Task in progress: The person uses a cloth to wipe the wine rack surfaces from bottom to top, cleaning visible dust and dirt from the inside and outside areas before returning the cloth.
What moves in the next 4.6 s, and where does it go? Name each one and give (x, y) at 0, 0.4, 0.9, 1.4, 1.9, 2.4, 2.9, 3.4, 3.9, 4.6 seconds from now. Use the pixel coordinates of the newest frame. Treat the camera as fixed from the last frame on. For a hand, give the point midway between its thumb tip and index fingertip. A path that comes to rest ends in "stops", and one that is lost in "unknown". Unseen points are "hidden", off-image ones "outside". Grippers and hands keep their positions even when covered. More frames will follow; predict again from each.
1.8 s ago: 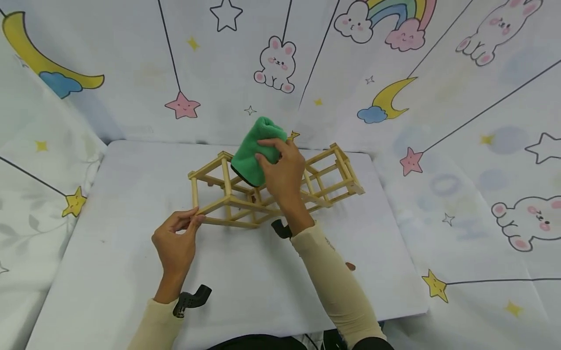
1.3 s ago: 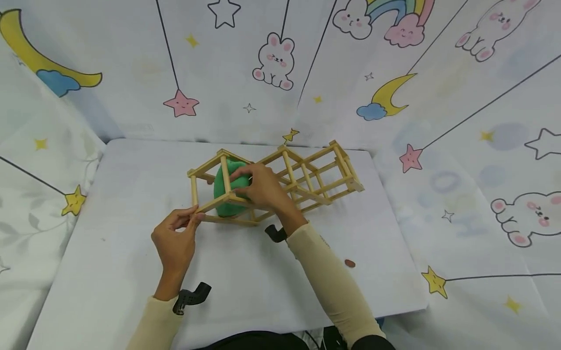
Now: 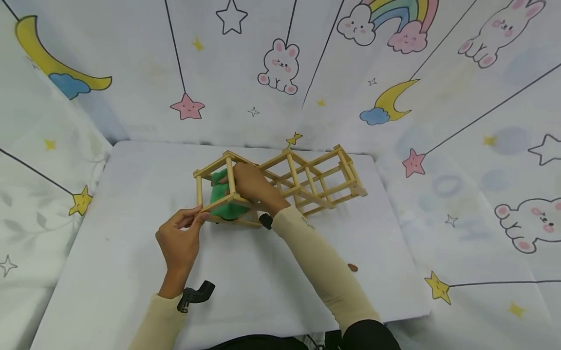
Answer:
green cloth: (226, 196) (231, 181) (238, 192) (286, 157) (353, 180) (349, 186) (340, 196) (327, 210) (349, 180) (339, 200)
left hand: (205, 209) (206, 210) (205, 210) (204, 209) (229, 199) (236, 188) (227, 160) (227, 143) (273, 171) (279, 162)
right hand: (223, 185) (238, 180) (238, 186) (291, 148) (355, 167) (351, 174) (344, 184) (334, 199) (356, 165) (348, 185)

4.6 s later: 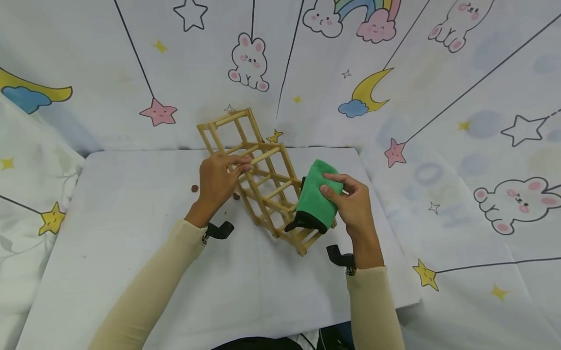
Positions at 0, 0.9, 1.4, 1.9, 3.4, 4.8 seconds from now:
wooden lattice wine rack: (265, 183) (266, 189) (265, 190) (258, 190) (238, 182) (237, 177)
green cloth: (316, 197) (317, 169) (285, 159) (288, 168) (310, 157) (328, 189)
left hand: (253, 162) (259, 203) (261, 214) (230, 196) (210, 205) (185, 170)
right hand: (324, 181) (320, 156) (284, 148) (289, 157) (319, 146) (336, 178)

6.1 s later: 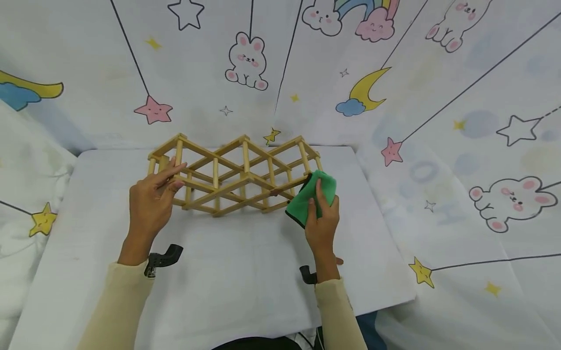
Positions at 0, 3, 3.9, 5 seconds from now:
green cloth: (310, 198) (258, 223) (252, 208) (253, 196)
right hand: (321, 191) (268, 198) (257, 198) (262, 180)

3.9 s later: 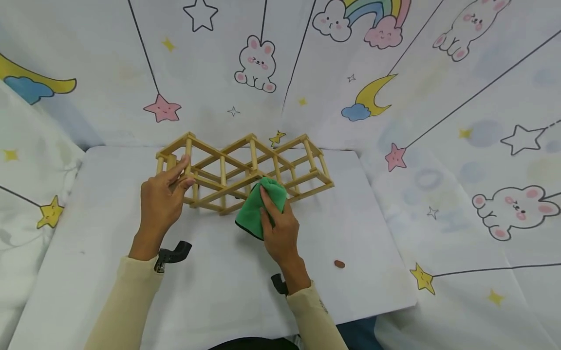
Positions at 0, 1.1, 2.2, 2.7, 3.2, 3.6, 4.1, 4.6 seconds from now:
green cloth: (259, 208) (259, 196) (279, 205) (301, 193) (321, 196) (337, 195) (279, 207) (267, 216)
right hand: (263, 198) (269, 181) (286, 185) (304, 179) (334, 176) (349, 179) (291, 190) (276, 199)

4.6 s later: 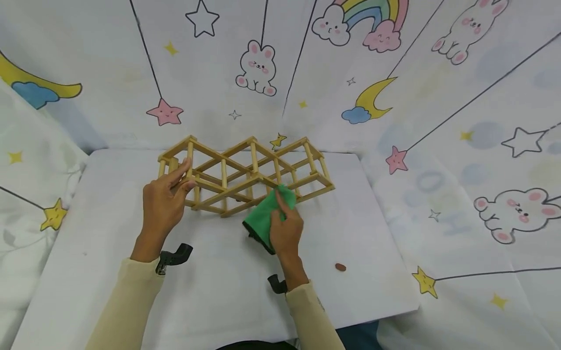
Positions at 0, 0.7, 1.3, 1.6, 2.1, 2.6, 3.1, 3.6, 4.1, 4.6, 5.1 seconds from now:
green cloth: (267, 218) (258, 209) (251, 207) (256, 214) (241, 208) (242, 206) (243, 210) (240, 222) (250, 210) (244, 222) (235, 231)
left hand: (194, 170) (192, 170) (194, 170) (193, 171) (193, 171) (193, 170) (194, 173) (204, 190) (197, 170) (202, 170) (202, 170)
right hand: (276, 201) (268, 194) (266, 194) (268, 200) (249, 195) (249, 193) (247, 198) (244, 206) (254, 195) (251, 198) (247, 201)

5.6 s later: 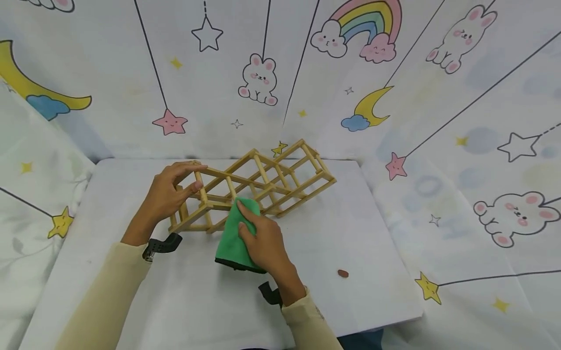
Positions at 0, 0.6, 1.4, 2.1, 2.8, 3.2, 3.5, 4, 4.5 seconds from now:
green cloth: (238, 235) (229, 230) (244, 238) (215, 237) (184, 255) (187, 253) (185, 263) (190, 255) (193, 255)
right hand: (236, 212) (229, 209) (246, 217) (221, 223) (190, 235) (192, 237) (181, 247) (189, 244) (193, 243)

